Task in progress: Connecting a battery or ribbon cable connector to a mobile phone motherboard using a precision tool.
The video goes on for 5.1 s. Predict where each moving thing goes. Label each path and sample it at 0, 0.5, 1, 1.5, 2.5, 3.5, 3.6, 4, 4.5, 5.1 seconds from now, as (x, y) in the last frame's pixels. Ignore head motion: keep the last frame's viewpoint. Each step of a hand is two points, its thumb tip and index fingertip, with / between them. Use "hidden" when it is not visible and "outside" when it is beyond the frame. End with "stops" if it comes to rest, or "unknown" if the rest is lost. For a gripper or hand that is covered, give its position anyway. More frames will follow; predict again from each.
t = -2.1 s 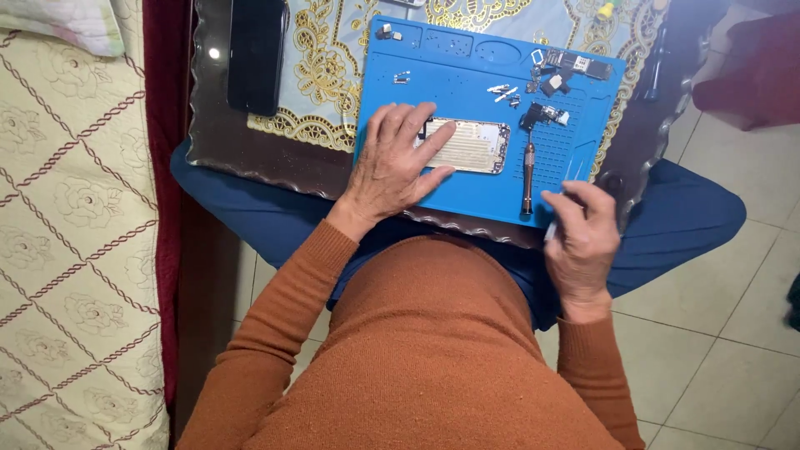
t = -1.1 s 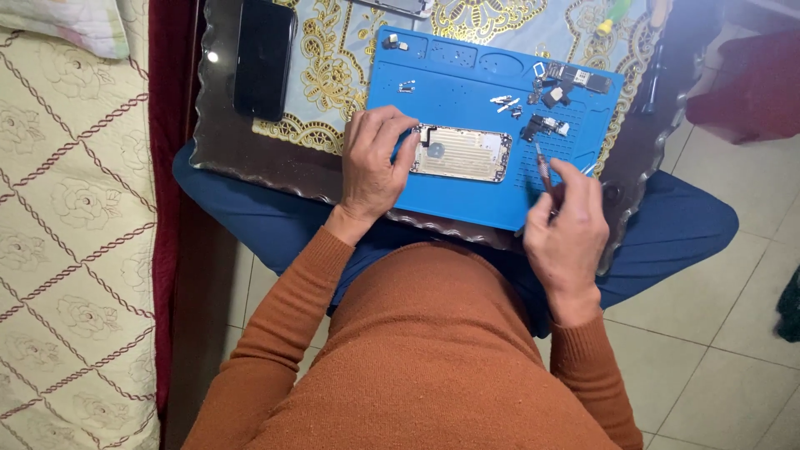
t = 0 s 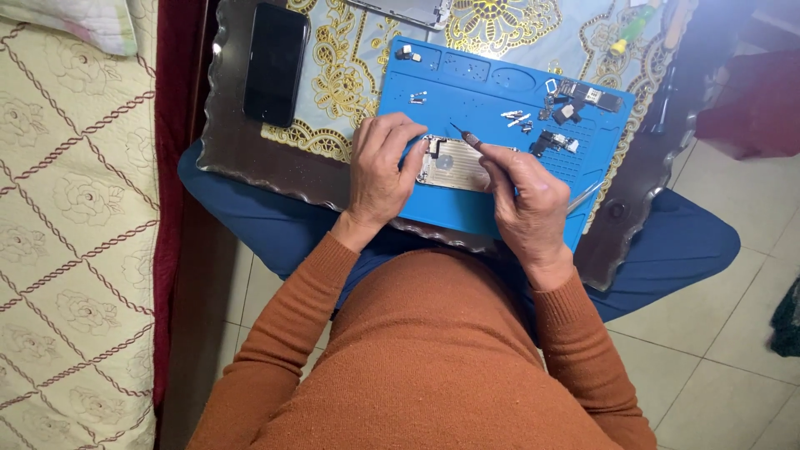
brown precision screwdriver: (488, 153) (491, 151) (508, 155) (512, 155) (507, 159) (505, 164) (505, 164) (508, 164) stops
left hand: (424, 139)/(426, 129) (423, 132)/(424, 122) (437, 122)/(443, 122) (446, 123)/(457, 127) (441, 126)/(448, 134) (444, 131)/(450, 140) stops
right hand: (489, 158)/(481, 144) (496, 155)/(482, 147) (519, 164)/(512, 150) (527, 164)/(518, 151) (520, 171)/(514, 159) (517, 173)/(510, 161) (517, 173)/(510, 161) (520, 171)/(513, 161) (524, 176)/(516, 167) (525, 176)/(517, 168)

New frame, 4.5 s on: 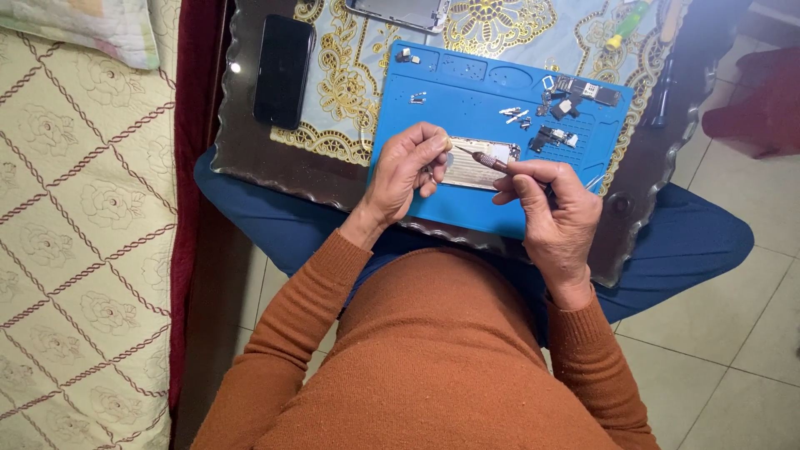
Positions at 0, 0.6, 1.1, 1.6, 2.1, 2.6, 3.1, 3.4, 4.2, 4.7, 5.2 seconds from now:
brown precision screwdriver: (502, 167) (503, 168) (502, 166) (502, 165) (504, 162) (507, 161) (514, 159) (519, 153) (500, 151) stops
left hand: (440, 136)/(447, 145) (444, 138)/(449, 146) (447, 138)/(453, 146) (446, 138)/(452, 146) (447, 138)/(454, 145) (440, 135)/(454, 145) (441, 137)/(454, 145) (458, 174)/(452, 162) (462, 182)/(452, 159) stops
right hand: (516, 174)/(508, 166) (517, 175)/(508, 167) (516, 173)/(508, 165) (514, 172)/(507, 164) (520, 167)/(511, 161) (525, 162)/(516, 156) (540, 160)/(530, 153) (532, 154)/(523, 153) (509, 150)/(501, 152) stops

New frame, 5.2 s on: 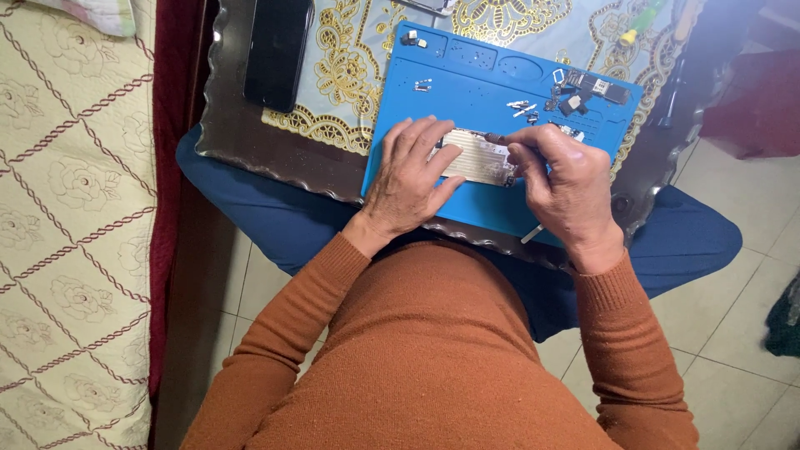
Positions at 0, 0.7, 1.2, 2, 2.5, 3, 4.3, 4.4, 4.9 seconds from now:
brown precision screwdriver: (509, 143) (487, 137) (488, 137) (478, 135) stops
left hand: (466, 174)/(458, 149) (465, 176)/(467, 138) (463, 176)/(467, 137) (466, 175)/(465, 140) (463, 175)/(467, 136) (464, 175)/(466, 135) (466, 173)/(468, 138) (466, 173)/(468, 138) (465, 174)/(462, 130)
right hand: (514, 142)/(508, 145) (496, 133)/(497, 138) (501, 136)/(499, 141) (490, 124)/(499, 131) (506, 138)/(498, 134) (489, 129)/(509, 128) (499, 131)/(500, 136) (501, 133)/(501, 138) (487, 119)/(508, 125)

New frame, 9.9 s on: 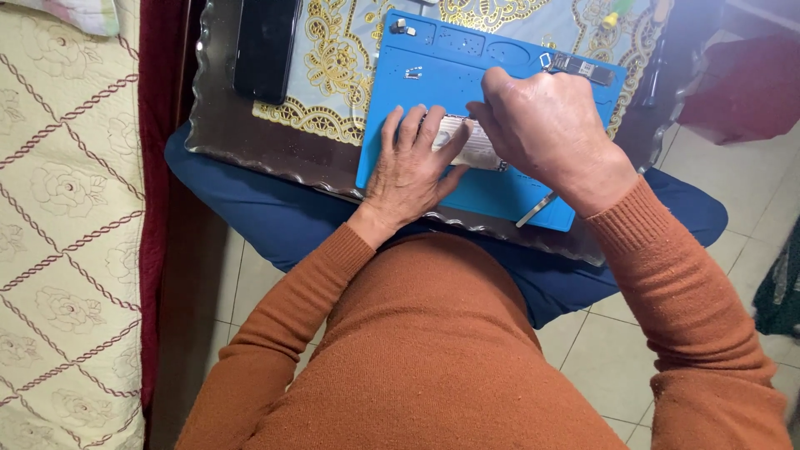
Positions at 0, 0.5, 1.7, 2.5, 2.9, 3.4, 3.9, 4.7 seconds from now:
silver metal tweezers: (546, 201) (546, 201) (546, 201) (546, 201) (546, 201) (546, 201) (546, 201) (550, 180)
brown precision screwdriver: (481, 115) (483, 116) (547, 132) (589, 124) (566, 122) (553, 116) (540, 118) (540, 118)
left hand: (465, 162)/(465, 122) (467, 161)/(466, 120) (462, 132)/(453, 134) (460, 132)/(451, 131) (443, 142)/(435, 137) (456, 136)/(450, 137) (460, 154)/(454, 131) (459, 165)/(457, 144)
right hand: (480, 97)/(511, 106) (498, 111)/(509, 110) (533, 133)/(526, 131) (550, 138)/(551, 127) (535, 135)/(543, 132) (533, 133)/(544, 133) (560, 156)/(575, 157) (548, 194)/(545, 179)

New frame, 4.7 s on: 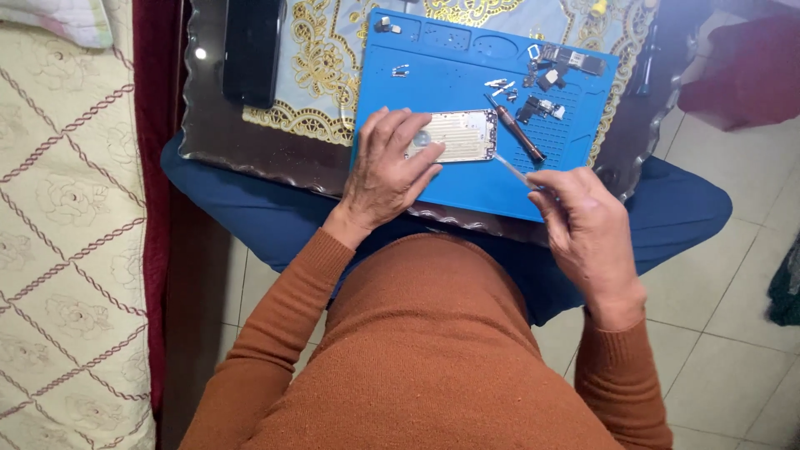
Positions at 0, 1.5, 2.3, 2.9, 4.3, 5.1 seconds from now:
silver metal tweezers: (525, 180) (477, 141) (476, 140) (478, 139) (475, 123) (569, 176)
left hand: (443, 164)/(441, 144) (440, 159)/(433, 145) (439, 161)/(434, 146) (440, 160)/(435, 145) (445, 160)/(437, 125) (445, 161)/(438, 125)
right hand: (530, 192)/(527, 177) (468, 141)/(469, 136) (470, 142)/(469, 138) (472, 137)/(472, 136) (465, 118)/(466, 119) (562, 191)/(556, 164)

